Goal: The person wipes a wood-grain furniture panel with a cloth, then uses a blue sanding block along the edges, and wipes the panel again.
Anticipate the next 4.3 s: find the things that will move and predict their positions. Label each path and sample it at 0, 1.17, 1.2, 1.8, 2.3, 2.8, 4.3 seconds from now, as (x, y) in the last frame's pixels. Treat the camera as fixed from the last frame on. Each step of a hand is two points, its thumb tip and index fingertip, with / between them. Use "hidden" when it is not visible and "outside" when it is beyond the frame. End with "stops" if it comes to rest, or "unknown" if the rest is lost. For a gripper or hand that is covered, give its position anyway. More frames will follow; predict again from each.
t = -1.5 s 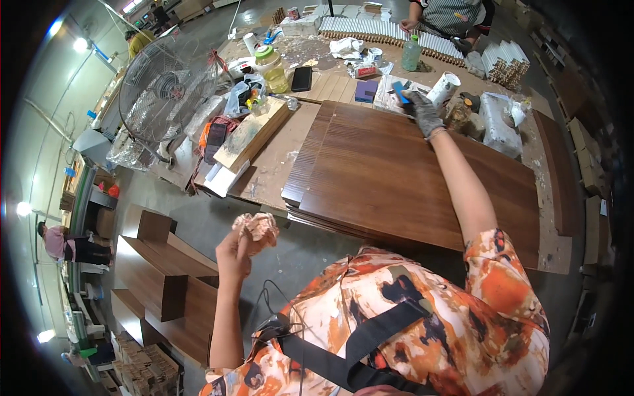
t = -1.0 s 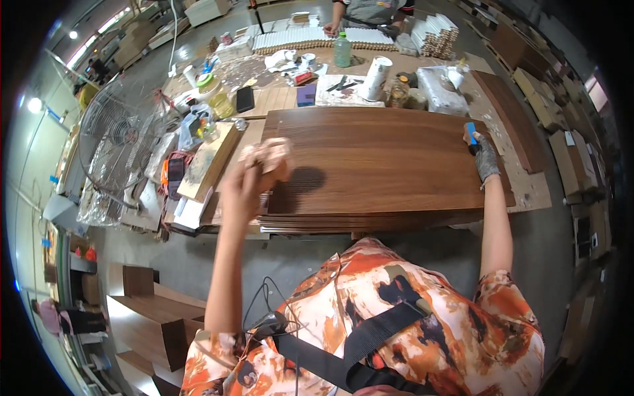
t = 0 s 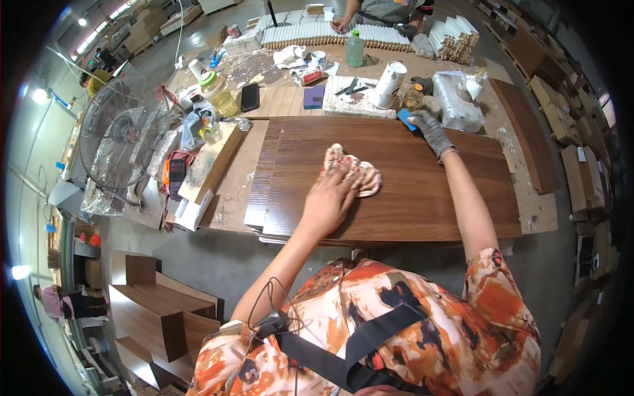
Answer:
peach patterned cloth: (353, 171) (331, 182) (331, 182) (333, 182) (334, 183) (332, 183) (322, 180)
blue sanding block: (406, 119) (288, 122) (287, 121) (294, 121) (325, 120) (369, 121) (449, 138)
brown wood-grain panel: (384, 178) (376, 183) (376, 183) (378, 184) (383, 188) (380, 193) (395, 193)
left hand: (356, 192)/(359, 174) (337, 202)/(335, 184) (337, 202)/(335, 184) (338, 202)/(336, 184) (336, 203)/(336, 185) (333, 203)/(335, 185) (323, 196)/(326, 182)
right hand: (410, 119)/(411, 116) (285, 118)/(303, 115) (284, 118)/(303, 115) (291, 118)/(309, 113) (321, 120)/(336, 115) (364, 118)/(381, 114) (441, 132)/(455, 131)

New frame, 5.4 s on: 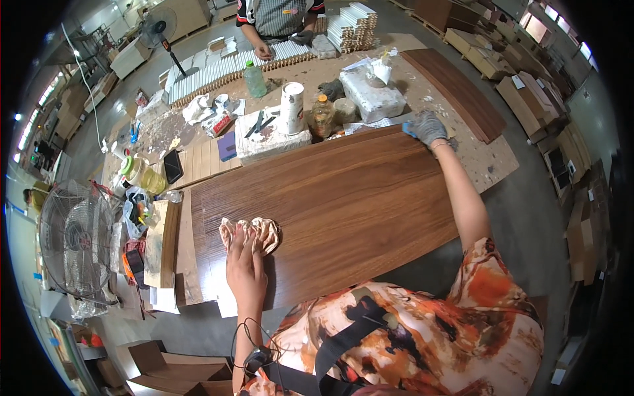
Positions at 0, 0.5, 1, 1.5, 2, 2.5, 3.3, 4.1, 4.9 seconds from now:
peach patterned cloth: (250, 235) (251, 234) (249, 236) (248, 238) (251, 231) (252, 231) (251, 234) (227, 215) (372, 139)
blue sanding block: (409, 129) (409, 129) (434, 124) (448, 147) (460, 168) (462, 162) (327, 145) (455, 155) (476, 180)
brown wood-grain panel: (332, 216) (332, 216) (332, 216) (332, 216) (332, 216) (332, 216) (332, 216) (346, 213) (398, 195)
left hand: (254, 252)/(251, 237) (255, 251)/(253, 236) (254, 252)/(252, 236) (257, 253)/(253, 237) (259, 247)/(255, 232) (258, 246)/(255, 231) (254, 250)/(252, 235) (233, 229)/(230, 216) (371, 152)/(373, 139)
right hand: (403, 124)/(410, 122) (403, 129)/(415, 124) (431, 117)/(446, 120) (452, 145)/(460, 150) (462, 170)/(466, 168) (462, 160)/(462, 161) (320, 142)/(336, 141) (454, 156)/(455, 155) (479, 187)/(481, 179)

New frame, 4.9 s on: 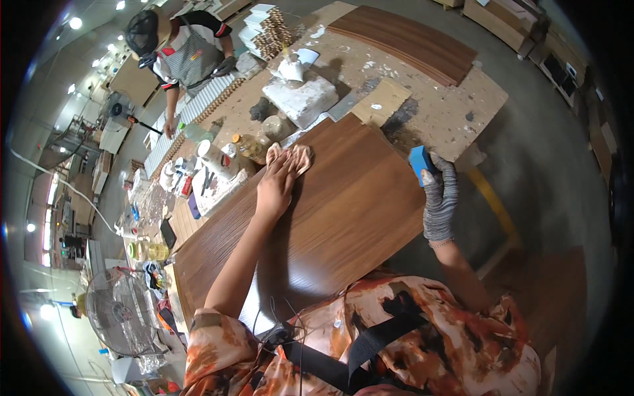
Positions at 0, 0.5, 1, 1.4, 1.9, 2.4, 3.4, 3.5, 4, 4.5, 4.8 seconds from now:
peach patterned cloth: (289, 158) (351, 110) (328, 196) (215, 243) (252, 259) (214, 342) hidden hidden (146, 309) (184, 305) (196, 317)
blue sanding block: (420, 163) (427, 164) (441, 157) (448, 146) (449, 134) (486, 154) (478, 175) (492, 170) (426, 17) (398, 63) (390, 91)
brown wood-grain panel: (312, 223) (321, 212) (293, 235) (292, 234) (304, 226) (289, 237) (295, 240) (295, 245) (231, 222) (241, 198) (273, 225)
left hand: (291, 174)/(291, 158) (359, 123)/(357, 108) (329, 221)/(329, 198) (228, 255)/(223, 239) (265, 280)/(261, 264) (213, 346)/(207, 340) (218, 340)/(206, 326) (207, 345)/(197, 334) (126, 301)/(128, 296) (167, 295)/(164, 289) (186, 302)/(185, 307)
right hand: (425, 173)/(430, 157) (432, 174)/(440, 158) (447, 166)/(447, 152) (452, 155)/(452, 143) (445, 143)/(453, 131) (489, 160)/(479, 147) (493, 175)/(473, 169) (506, 172)/(483, 161) (449, 9)/(419, 6) (406, 55)/(389, 57) (390, 85)/(385, 90)

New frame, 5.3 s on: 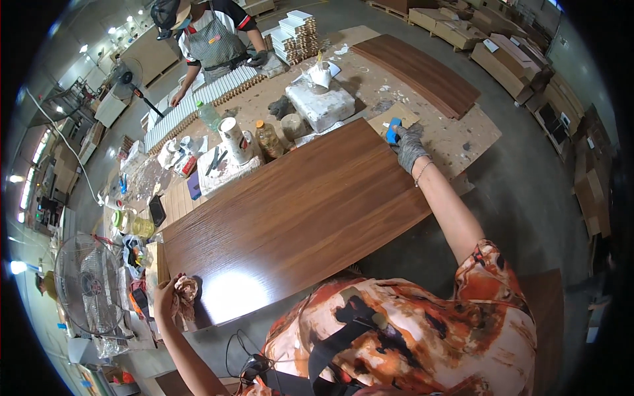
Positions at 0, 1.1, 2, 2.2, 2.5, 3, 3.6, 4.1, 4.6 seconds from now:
peach patterned cloth: (184, 295) (175, 278) (280, 214) (275, 202) (229, 178) (303, 210) (312, 219) (278, 235) (379, 137)
blue sanding block: (393, 130) (377, 147) hidden hidden hidden hidden hidden hidden hidden
brown wood-grain panel: (292, 220) (290, 230) (280, 208) stops
left hand: (178, 274)/(180, 282) (158, 279)/(160, 274) (254, 220)/(252, 203) (222, 259)/(201, 248) (210, 299)/(198, 293) (208, 303)/(200, 292) (209, 262)/(196, 253) unknown
right hand: (394, 123)/(391, 129) (378, 145)/(379, 143) (296, 206)/(285, 174) (275, 221)/(259, 194) (225, 198)/(213, 185) (312, 224)/(293, 214) (306, 249)/(297, 237) (292, 254)/(278, 240) (389, 145)/(383, 135)

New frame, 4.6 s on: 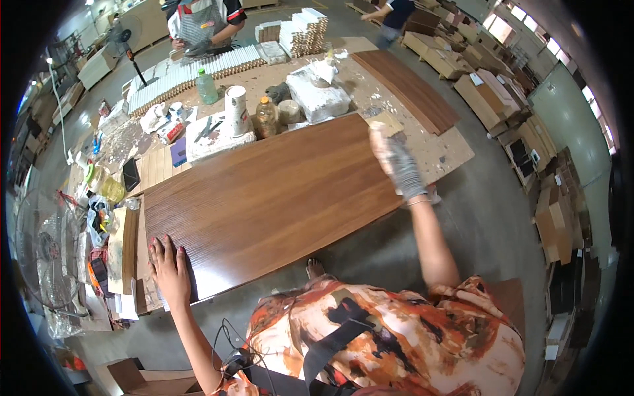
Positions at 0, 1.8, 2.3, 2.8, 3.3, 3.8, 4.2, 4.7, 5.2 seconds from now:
peach patterned cloth: (382, 145) (330, 185) (329, 181) (328, 183) (332, 170) (328, 180) (323, 185) (327, 183) (329, 178)
left hand: (179, 250)/(165, 236) outside/(418, 376) outside/(466, 387) outside (508, 368)/(522, 326) (518, 378)/(516, 348) (438, 329)/(435, 304) (379, 315)/(398, 285) (234, 233)/(257, 228)
right hand: (391, 154)/(386, 143) (334, 201)/(331, 191) (334, 199)/(326, 184) (330, 198)/(322, 183) (330, 195)/(325, 184) (330, 199)/(327, 189) (330, 199)/(323, 188) (329, 200)/(327, 192) (331, 186)/(325, 177)

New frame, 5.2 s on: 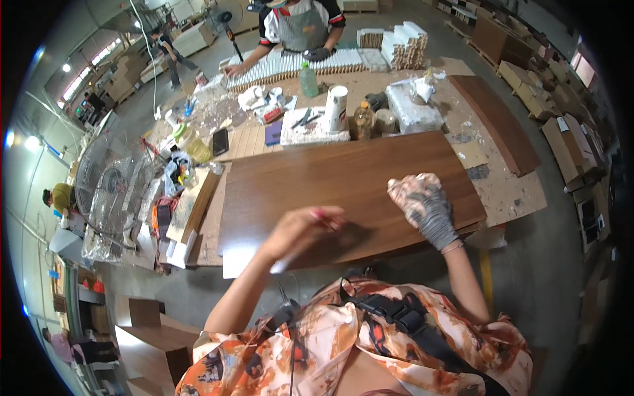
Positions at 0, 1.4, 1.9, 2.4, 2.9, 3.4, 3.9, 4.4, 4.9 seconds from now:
peach patterned cloth: (411, 192) (317, 217) (453, 167) (273, 182) (405, 134) (380, 198) (346, 213) (392, 194) (503, 219)
left hand: (315, 214)/(336, 217) (245, 213)/(227, 203) (243, 212)/(226, 203) (235, 215)/(221, 208) (236, 214)/(223, 208) (238, 217)/(221, 209) (240, 215)/(223, 207) (238, 215)/(222, 207) (235, 212)/(220, 203)
right hand: (411, 200)/(408, 190) (320, 241)/(307, 224) (434, 168)/(430, 157) (274, 200)/(260, 186) (394, 142)/(384, 126) (375, 222)/(359, 206) (343, 242)/(336, 213) (380, 214)/(378, 193) (502, 213)/(500, 202)

